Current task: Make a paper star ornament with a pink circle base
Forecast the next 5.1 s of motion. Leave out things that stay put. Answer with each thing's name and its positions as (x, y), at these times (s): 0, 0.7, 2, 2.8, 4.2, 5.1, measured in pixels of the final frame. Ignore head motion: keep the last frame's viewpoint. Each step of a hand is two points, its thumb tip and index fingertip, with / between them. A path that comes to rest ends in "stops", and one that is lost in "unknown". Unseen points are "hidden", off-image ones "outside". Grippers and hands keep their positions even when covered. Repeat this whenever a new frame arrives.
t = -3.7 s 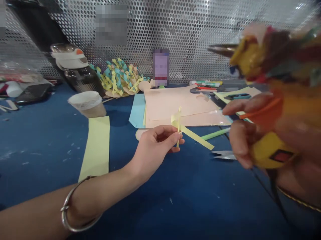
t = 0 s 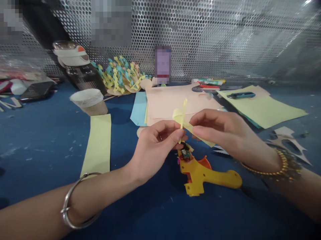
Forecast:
yellow paper stick with spiral strip: (182, 118) (188, 122) (190, 125) (192, 124) (203, 119) (198, 121)
left hand: (186, 131)/(185, 133) (189, 135)/(186, 134) (192, 138)/(190, 137) (191, 140)/(193, 138) (180, 129)/(183, 124) (194, 141)/(191, 131)
right hand: (191, 130)/(192, 131) (191, 135)/(191, 132) (191, 133)/(192, 135) (190, 137)/(193, 135) (198, 127)/(201, 130) (195, 133)/(198, 132)

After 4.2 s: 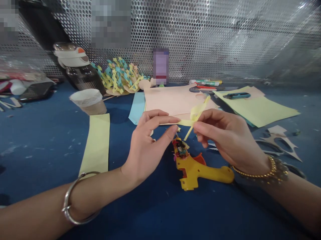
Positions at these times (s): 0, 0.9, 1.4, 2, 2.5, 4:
yellow paper stick with spiral strip: (197, 117) (192, 119) (190, 112) (181, 110) (183, 110) (190, 110)
left hand: (175, 127)/(178, 122) (188, 138)/(186, 128) (184, 133)/(179, 123) (181, 131)/(179, 126) (183, 133)/(180, 126) (185, 135)/(182, 121)
right hand: (192, 124)/(196, 128) (189, 130)/(192, 129) (186, 133)/(190, 139) (190, 123)/(186, 133) (185, 132)/(185, 131) (184, 132)/(186, 132)

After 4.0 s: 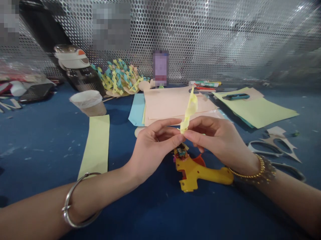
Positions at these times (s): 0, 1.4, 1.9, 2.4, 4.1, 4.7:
yellow hot glue gun: (192, 170) (192, 170) (192, 170) (192, 170) hidden (222, 124)
yellow paper stick with spiral strip: (189, 111) (185, 113) (184, 112) (184, 113) (167, 107) (169, 108)
left hand: (185, 137)/(181, 122) (187, 137)/(183, 127) (185, 135)/(188, 130) (185, 136)/(189, 129) (172, 122)/(169, 125) (173, 124)/(170, 125)

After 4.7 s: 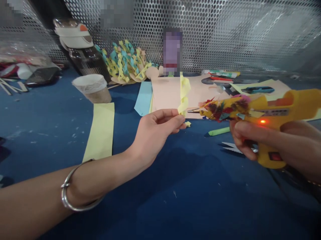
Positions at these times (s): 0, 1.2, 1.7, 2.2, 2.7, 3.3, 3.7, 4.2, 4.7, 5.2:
yellow hot glue gun: (260, 118) (257, 119) (255, 120) (251, 121) (212, 180) (218, 184) stops
yellow paper stick with spiral strip: (184, 96) (185, 96) (185, 96) (184, 95) (186, 94) (213, 108) (213, 109) (210, 109) (206, 107) (209, 108)
left hand: (187, 116)/(182, 117) (188, 117)/(183, 118) (188, 116)/(183, 118) (187, 115)/(182, 116) (190, 115)/(185, 116) (209, 135)/(206, 131) (211, 136)/(207, 133) (208, 134)/(205, 132) stops
right hand: (233, 126)/(244, 149) (231, 128)/(246, 153) (230, 129)/(246, 153) (226, 133)/(232, 140) (222, 190)/(210, 166) (213, 134)/(215, 135) (213, 130)/(214, 137) (211, 132)/(215, 139) (212, 126)/(210, 135) (209, 132)/(207, 136)

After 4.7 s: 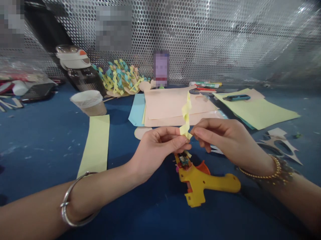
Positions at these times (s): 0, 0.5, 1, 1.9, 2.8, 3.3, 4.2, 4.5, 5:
yellow paper stick with spiral strip: (187, 117) (189, 118) (190, 119) (192, 119) (192, 122) (195, 121) (198, 122) stops
left hand: (189, 138)/(187, 138) (189, 139)/(185, 138) (189, 138)/(187, 137) (189, 139)/(185, 137) (191, 143)/(185, 136) (192, 147)/(186, 135) (188, 148)/(186, 131) (190, 147)/(187, 136) (188, 144)/(188, 142)
right hand: (192, 133)/(193, 140) (190, 138)/(190, 141) (189, 139)/(190, 141) (190, 142)/(190, 143) (188, 141)/(191, 145) (190, 140)/(193, 144) (192, 141)/(193, 146) (191, 139)/(193, 143) (190, 139)/(193, 144)

